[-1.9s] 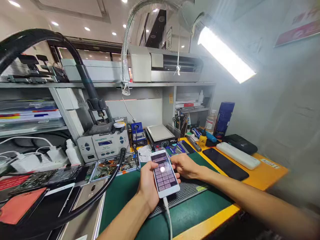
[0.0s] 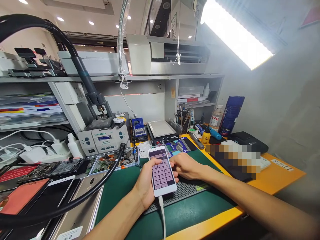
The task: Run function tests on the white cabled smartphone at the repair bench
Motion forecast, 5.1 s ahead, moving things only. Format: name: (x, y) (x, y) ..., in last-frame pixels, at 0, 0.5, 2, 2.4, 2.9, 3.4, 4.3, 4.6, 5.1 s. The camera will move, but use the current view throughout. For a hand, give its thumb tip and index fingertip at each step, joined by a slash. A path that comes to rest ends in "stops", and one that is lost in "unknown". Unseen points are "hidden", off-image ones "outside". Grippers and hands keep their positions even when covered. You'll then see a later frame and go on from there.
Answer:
left hand: (162, 161)/(173, 164) (160, 159)/(171, 162) (165, 173)/(172, 164) (163, 170)/(173, 163) (166, 173)/(173, 164) (161, 165)/(173, 164) (162, 159)/(174, 165) stops

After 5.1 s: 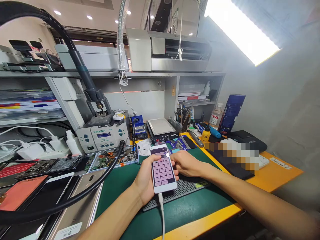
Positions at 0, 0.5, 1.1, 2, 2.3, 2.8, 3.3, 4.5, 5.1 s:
left hand: (161, 156)/(174, 162) (162, 159)/(174, 163) (161, 156)/(173, 162) (165, 173)/(174, 162) (164, 168)/(174, 163) (163, 160)/(174, 163) (162, 160)/(174, 163) (163, 159)/(174, 163) (160, 154)/(171, 159)

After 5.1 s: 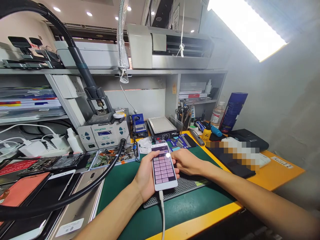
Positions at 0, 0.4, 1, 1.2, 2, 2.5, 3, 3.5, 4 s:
left hand: (161, 153)/(172, 157) (159, 152)/(172, 157) (164, 162)/(173, 160) (165, 167)/(173, 161) (155, 149)/(171, 155) stops
right hand: (177, 165)/(178, 164) (177, 165)/(178, 165) (177, 164)/(178, 164) (177, 165)/(178, 164) (177, 148)/(173, 151) (174, 154)/(167, 159) stops

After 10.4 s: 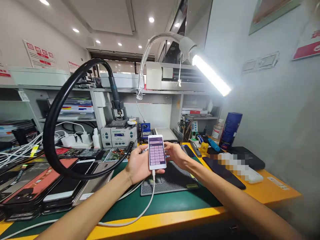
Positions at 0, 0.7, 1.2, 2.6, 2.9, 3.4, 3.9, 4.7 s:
white smartphone with charging cable: (157, 153) (158, 156) (159, 158) stops
left hand: (150, 146)/(164, 146) (152, 153)/(165, 152) (153, 158)/(164, 156) (154, 158)/(164, 157) stops
right hand: (164, 149)/(157, 148) (161, 150)/(155, 154) (164, 148)/(157, 157) (164, 157)/(158, 156) (164, 157)/(158, 157) (164, 157)/(160, 157) (163, 156)/(157, 155) (162, 156)/(157, 155)

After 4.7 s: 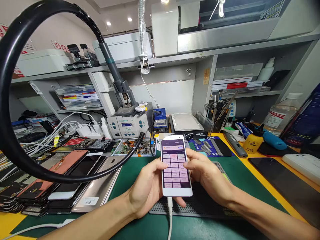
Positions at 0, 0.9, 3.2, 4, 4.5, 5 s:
left hand: (167, 161)/(183, 164) (168, 163)/(183, 164) (168, 168)/(174, 155) (168, 162)/(185, 160) (169, 159)/(186, 160) (167, 161)/(185, 161)
right hand: (181, 162)/(172, 159) (181, 162)/(173, 159) (183, 165)/(182, 163) (179, 166)/(174, 162) stops

